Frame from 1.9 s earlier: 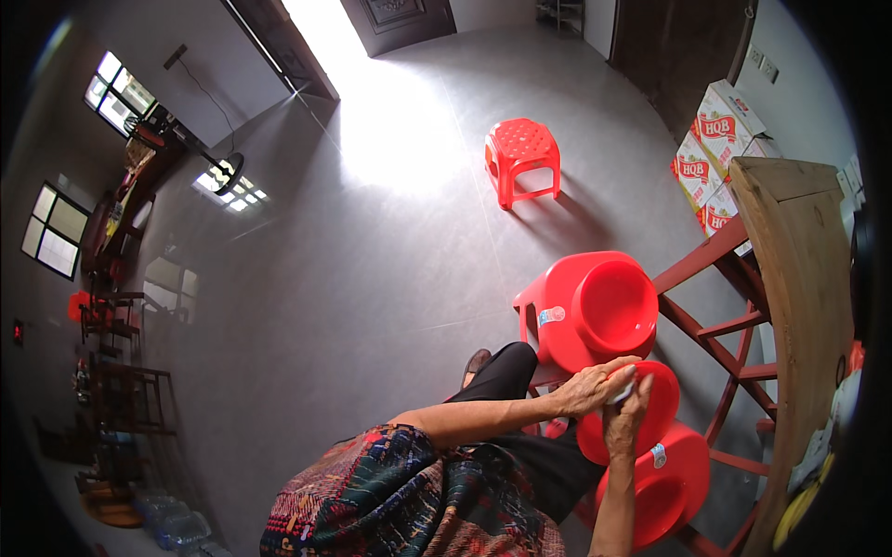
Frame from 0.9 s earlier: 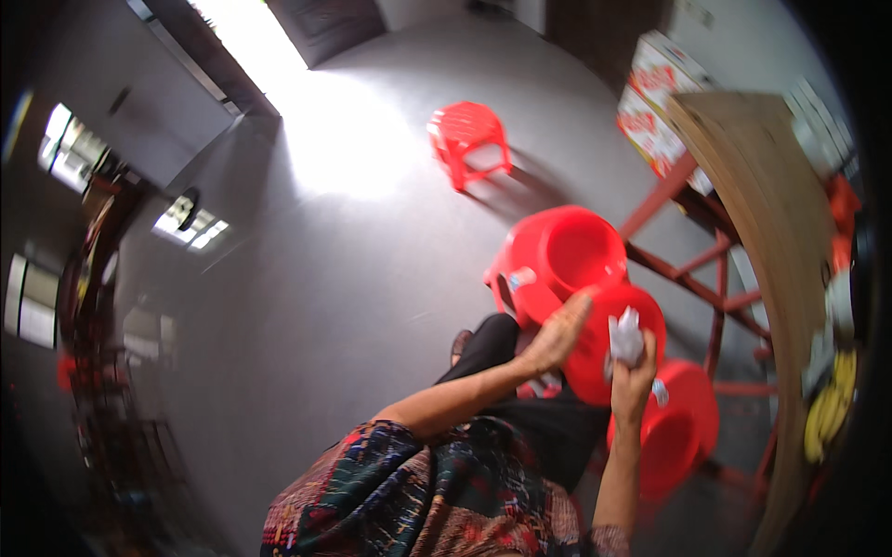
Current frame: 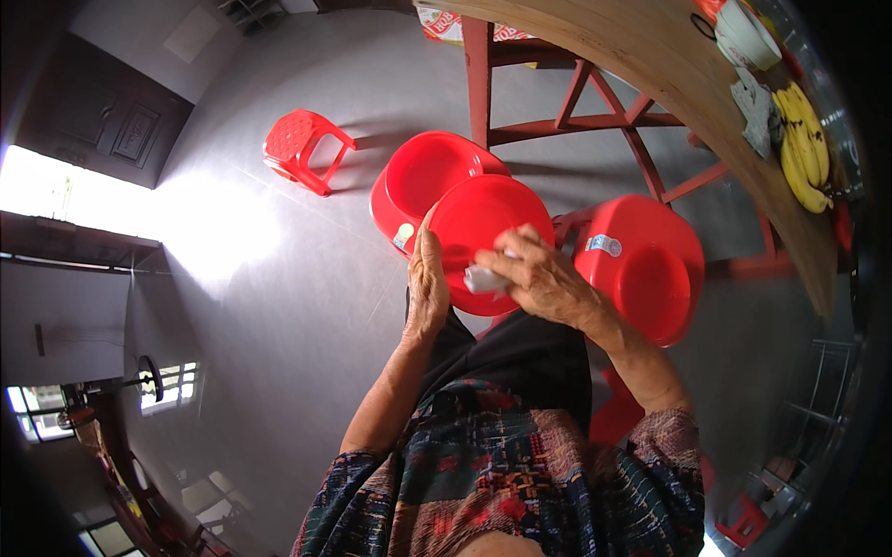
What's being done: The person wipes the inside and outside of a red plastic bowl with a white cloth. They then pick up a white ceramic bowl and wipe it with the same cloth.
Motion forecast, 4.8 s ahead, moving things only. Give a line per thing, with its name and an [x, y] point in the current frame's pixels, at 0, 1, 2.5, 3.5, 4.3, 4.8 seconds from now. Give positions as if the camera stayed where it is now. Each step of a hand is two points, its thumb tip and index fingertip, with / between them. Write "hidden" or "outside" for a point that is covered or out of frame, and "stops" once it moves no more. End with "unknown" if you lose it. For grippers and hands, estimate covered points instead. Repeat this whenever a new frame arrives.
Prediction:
red plastic bowl: [488, 242] [492, 237] [429, 179] stops
red plastic bowl: [652, 290] [652, 290] [652, 290] [652, 290] [647, 273] [632, 242]
white cloth: [489, 274] [471, 275] [569, 338] [627, 363] [652, 347] [629, 311]
left hand: [426, 232]/[435, 214] [448, 241]/[430, 210] [402, 184]/[373, 174] [604, 272]/[592, 261] [611, 248]/[608, 250] [597, 225]/[586, 212]
right hand: [503, 277]/[489, 262] [478, 282]/[463, 254] [576, 348]/[566, 317] [634, 370]/[627, 353] [611, 289]/[606, 283] [548, 229]/[541, 225]

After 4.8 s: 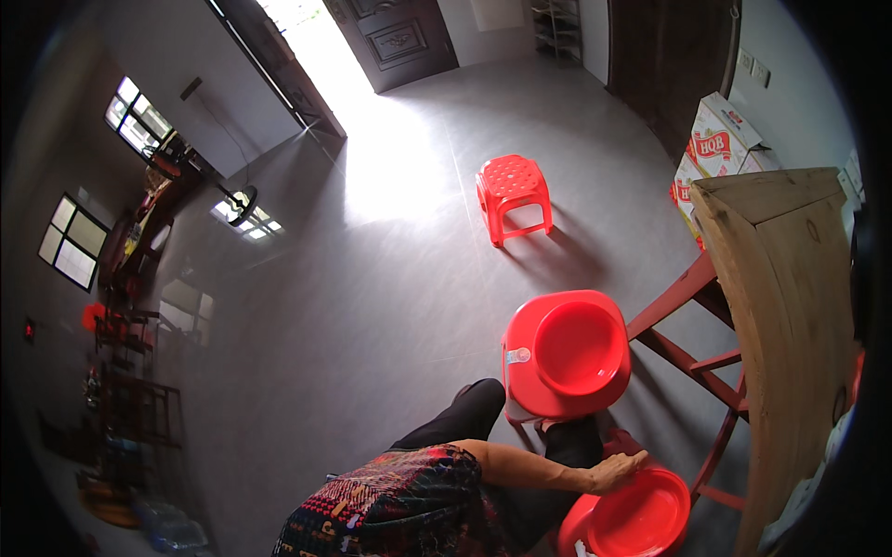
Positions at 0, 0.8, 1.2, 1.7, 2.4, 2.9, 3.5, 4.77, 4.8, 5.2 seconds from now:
red plastic bowl: [638, 512] [640, 505] [623, 523] outside [637, 554] [628, 541] [605, 529] [607, 517] stops
white cloth: [584, 550] hidden hidden outside outside [595, 529] [615, 512] [598, 478] [588, 475] [576, 499]
left hand: [634, 477]/[639, 462] [635, 470]/[637, 463] [622, 495]/[621, 490] [603, 531]/[606, 525] [603, 523]/[624, 522] [608, 504]/[628, 486] [593, 475]/[608, 470] [586, 455]/[603, 452] [585, 453]/[601, 450] [594, 454]/[607, 430]
right hand: [605, 450]/[604, 442] [622, 428]/[619, 421] [624, 436]/[621, 429] outside outside [570, 536]/[590, 525] [599, 526]/[617, 521] [579, 498]/[594, 485] [567, 496]/[581, 482] [571, 512]/[577, 493]

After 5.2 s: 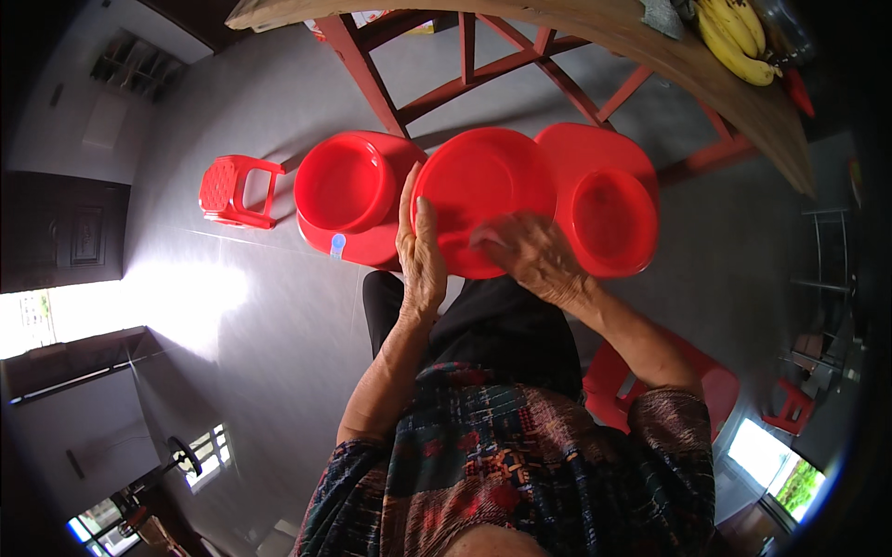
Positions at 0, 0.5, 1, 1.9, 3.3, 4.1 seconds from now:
red plastic bowl: [484, 202] [467, 199] [469, 198] [465, 204] [478, 220] [487, 223]
white cloth: [489, 240] [454, 239] [475, 227] [448, 270] [492, 224] [442, 214]
left hand: [422, 202]/[416, 181] [416, 220]/[394, 194] [432, 216]/[402, 186] [407, 213]/[404, 192] [424, 222]/[420, 199] [420, 219]/[434, 201]
right hand: [507, 250]/[479, 236] [472, 270]/[446, 245] [469, 260]/[457, 231] [458, 283]/[438, 260] [507, 261]/[491, 234] [454, 244]/[438, 216]

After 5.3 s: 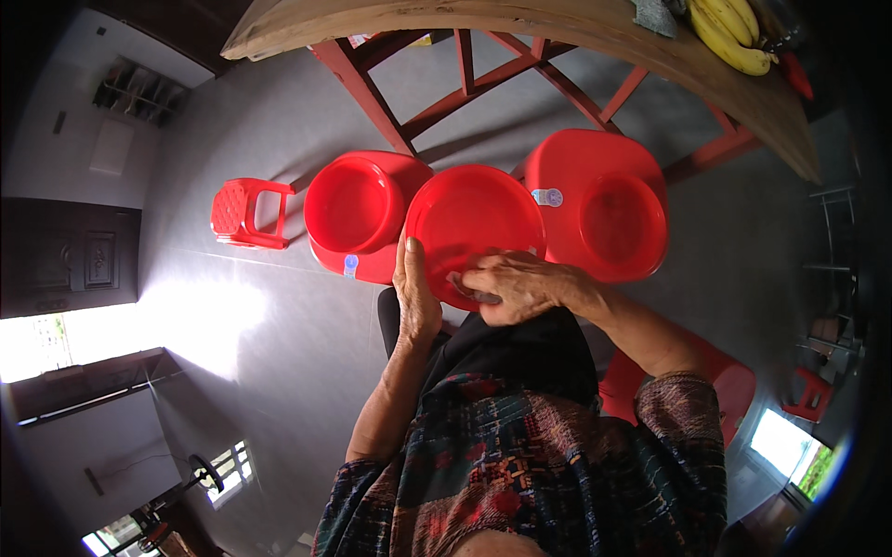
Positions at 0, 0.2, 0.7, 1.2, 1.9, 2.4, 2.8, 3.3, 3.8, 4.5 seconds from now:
red plastic bowl: [474, 235] [477, 233] [485, 260] [467, 220] [472, 218] [498, 263] [474, 229] [468, 260] [445, 235] [427, 228]
white cloth: [470, 284] [483, 277] [506, 241] [474, 232] [463, 247] [505, 201] [468, 252] [481, 181] [432, 278] [478, 247]
left hand: [406, 239]/[418, 221] [419, 233]/[422, 213] [499, 305]/[488, 278] [484, 268]/[481, 247] [480, 285]/[478, 270] [504, 324]/[504, 305] [485, 299]/[475, 279] [482, 312]/[470, 282] [387, 260]/[424, 241] [365, 244]/[404, 213]
right hand: [486, 299]/[463, 283] [497, 291]/[480, 277] [520, 255]/[510, 239] [466, 257]/[461, 235] [457, 281]/[451, 265] [506, 216]/[501, 207] [444, 298]/[433, 287] [490, 177]/[483, 176] [440, 322]/[420, 306] [485, 277]/[467, 244]

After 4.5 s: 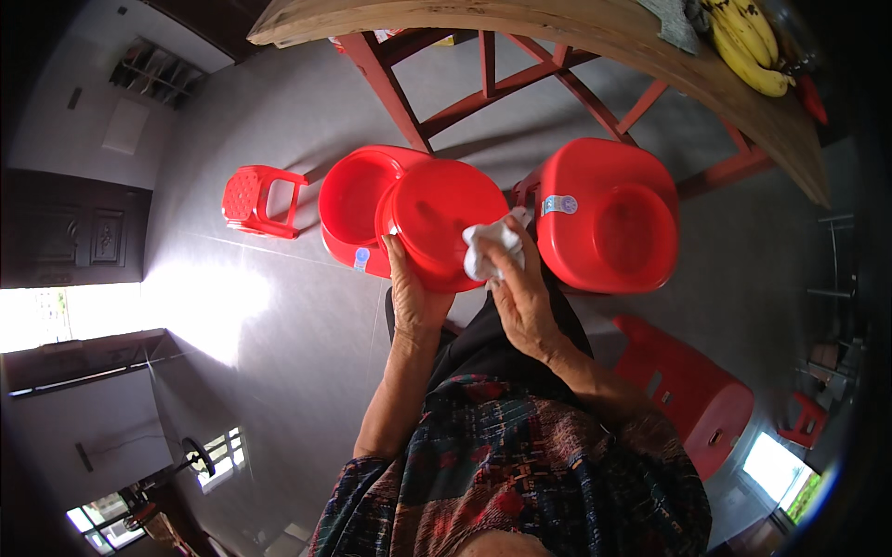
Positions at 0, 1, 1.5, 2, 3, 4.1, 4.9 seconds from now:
red plastic bowl: [443, 224] [483, 246] [477, 260] [498, 273] [479, 261] [438, 231] [448, 226]
white cloth: [493, 246] [502, 176] [496, 215] [525, 211] [493, 202] [495, 255] [487, 247]
left hand: [381, 236]/[421, 208] [479, 286]/[481, 283] [486, 299]/[478, 298] [494, 342]/[492, 310] [495, 319]/[483, 303] [380, 255]/[407, 222] [390, 236]/[409, 213]
right hand: [498, 277]/[483, 243] [501, 187]/[499, 179] [494, 232]/[492, 217] [529, 225]/[527, 211] [485, 219]/[495, 213] [483, 285]/[482, 255] [485, 281]/[483, 239]

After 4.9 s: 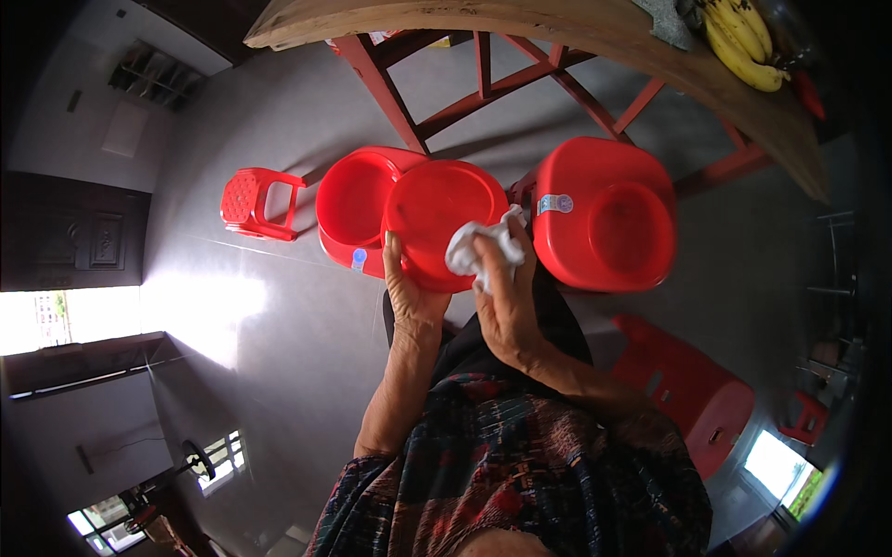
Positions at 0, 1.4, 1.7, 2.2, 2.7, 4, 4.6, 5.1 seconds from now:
red plastic bowl: [445, 226] [488, 263] [465, 249] [443, 228] [472, 234] [454, 239] [461, 225] [473, 220]
white cloth: [482, 246] [485, 204] [522, 236] [505, 281] [477, 259] [525, 223] [466, 255] [522, 252]
left hand: [387, 236]/[406, 213] [442, 260]/[468, 289] [396, 249]/[431, 230] [397, 229]/[423, 211] [424, 239]/[465, 243] [399, 248]/[430, 232] [421, 235]/[452, 233] [412, 217]/[450, 205]
right hand: [481, 280]/[479, 238] [485, 204]/[481, 196] [523, 203]/[501, 202] [525, 275]/[520, 236] [469, 287]/[481, 248] [514, 218]/[511, 193] [471, 292]/[454, 271] [523, 250]/[523, 242]

